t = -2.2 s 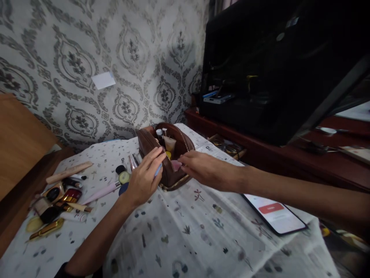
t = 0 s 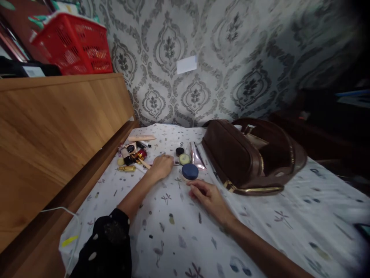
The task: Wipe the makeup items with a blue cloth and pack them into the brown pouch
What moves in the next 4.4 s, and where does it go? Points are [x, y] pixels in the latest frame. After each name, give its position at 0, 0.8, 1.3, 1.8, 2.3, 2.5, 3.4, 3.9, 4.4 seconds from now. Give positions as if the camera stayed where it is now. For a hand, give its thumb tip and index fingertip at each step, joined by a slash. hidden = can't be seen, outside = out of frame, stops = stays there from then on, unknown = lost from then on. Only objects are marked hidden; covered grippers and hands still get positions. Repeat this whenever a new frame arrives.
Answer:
blue cloth: hidden [171, 165] [162, 178] [162, 184] [161, 183] [160, 182] [161, 162] [165, 155] [163, 165]
pale pink tube with silver cap: [175, 161] [181, 162] [182, 186] [186, 182] [184, 183] [184, 181] [178, 173] [176, 173] [174, 174]
left hand: [171, 162]/[171, 163] [182, 172]/[178, 169] [167, 161]/[172, 160] [170, 167]/[164, 176] [167, 163]/[165, 174] [165, 162]/[165, 172] [173, 155]/[167, 155] [169, 156]/[169, 156] [163, 168]/[168, 159]
right hand: [190, 185]/[187, 187] [187, 188]/[184, 182] [184, 192]/[182, 186] [194, 179]/[197, 177] [193, 179]/[196, 179] [190, 182]/[195, 180] [185, 200]/[184, 187] [186, 199]/[183, 191] [185, 196]/[182, 190]

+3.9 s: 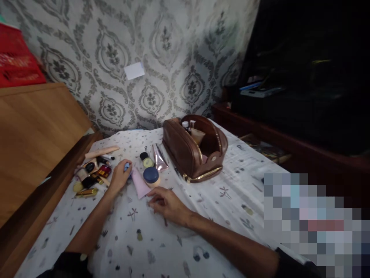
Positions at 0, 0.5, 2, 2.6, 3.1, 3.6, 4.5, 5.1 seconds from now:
blue cloth: [127, 166] [126, 177] [87, 170] [88, 176] [100, 174] [96, 172] [137, 193] [128, 188]
pale pink tube with silver cap: [139, 182] [134, 185] [130, 174] stops
foundation bottle with black cap: [86, 178] [86, 178] hidden hidden hidden [101, 166] [148, 187] [146, 189]
red jar with gold lid: [105, 171] [105, 171] [105, 171] [105, 171] [110, 173] [111, 173] [126, 169] [126, 169]
left hand: [131, 166]/[131, 165] [126, 180]/[131, 169] [91, 178]/[89, 168] [89, 179]/[85, 171] [100, 178]/[100, 167] [102, 174]/[100, 165] [143, 186]/[141, 179] [134, 177]/[135, 180]
right hand: [149, 206]/[145, 199] [146, 205]/[145, 199] [145, 203]/[145, 201] [144, 204]/[145, 203] [144, 204]/[145, 204] [145, 204]/[145, 204] [153, 195]/[147, 186] [151, 190]/[148, 186]

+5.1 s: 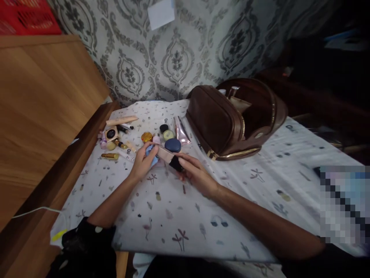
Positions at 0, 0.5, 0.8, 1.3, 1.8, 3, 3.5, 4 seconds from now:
blue cloth: [151, 155] [162, 166] [159, 162] [158, 162] [162, 165] [158, 163] [169, 164] [182, 178]
foundation bottle with black cap: [170, 158] [181, 152] [174, 171] [174, 172] [176, 174] [173, 177] [180, 178] [177, 160]
left hand: [159, 145]/[158, 149] [169, 155]/[166, 165] [163, 154]/[165, 144] [166, 156]/[168, 154] [169, 158]/[171, 156] [162, 153]/[164, 150] [177, 171]/[169, 146] [182, 184]/[186, 166]
right hand: [178, 159]/[172, 156] [185, 150]/[178, 153] [169, 168]/[169, 174] [166, 175]/[171, 178] [166, 175]/[169, 173] [168, 172]/[162, 171] [175, 162]/[173, 158] [179, 160]/[180, 164]

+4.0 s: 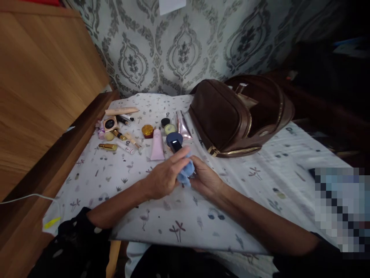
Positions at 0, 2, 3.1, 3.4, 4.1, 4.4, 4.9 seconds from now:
blue cloth: [186, 171] [175, 161] [175, 174] [174, 173] [204, 168] [223, 164] [217, 177]
foundation bottle with black cap: [180, 153] [187, 159] [190, 164] [194, 167] [253, 163] [361, 81] [263, 99]
left hand: [184, 176]/[192, 158] [176, 162]/[180, 151] [177, 171]/[189, 158] [175, 170]/[180, 154] [209, 167]/[212, 149] [225, 166]/[238, 151] [211, 182]/[229, 173]
right hand: [182, 153]/[182, 157] [185, 147]/[183, 153] [187, 176]/[185, 153] [194, 178]/[186, 153] [255, 173]/[249, 144] [357, 93]/outside [271, 106]/[260, 91]

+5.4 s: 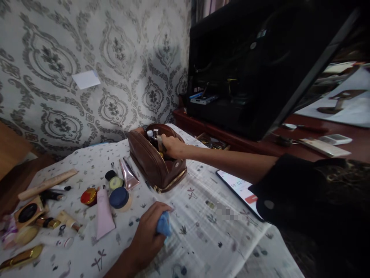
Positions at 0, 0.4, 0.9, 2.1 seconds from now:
left hand: [160, 230]/[172, 213] [160, 231]/[173, 214] [160, 231]/[173, 215] [158, 238]/[173, 216]
right hand: [166, 150]/[163, 142] [163, 148]/[159, 142] [164, 145]/[161, 144] [173, 171]/[170, 173]

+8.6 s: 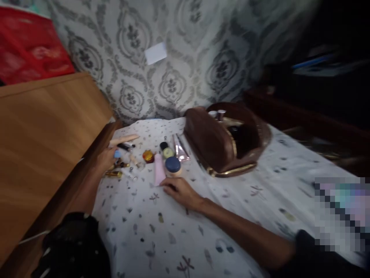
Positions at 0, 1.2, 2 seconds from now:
blue cloth: hidden [138, 186] [147, 178]
pale pink tube with silver cap: [159, 170] [159, 170] [152, 161]
square gold and black compact: hidden [148, 187] [168, 185]
right hand: [165, 188]/[158, 188] [156, 193]/[154, 185] [176, 188]/[173, 182]

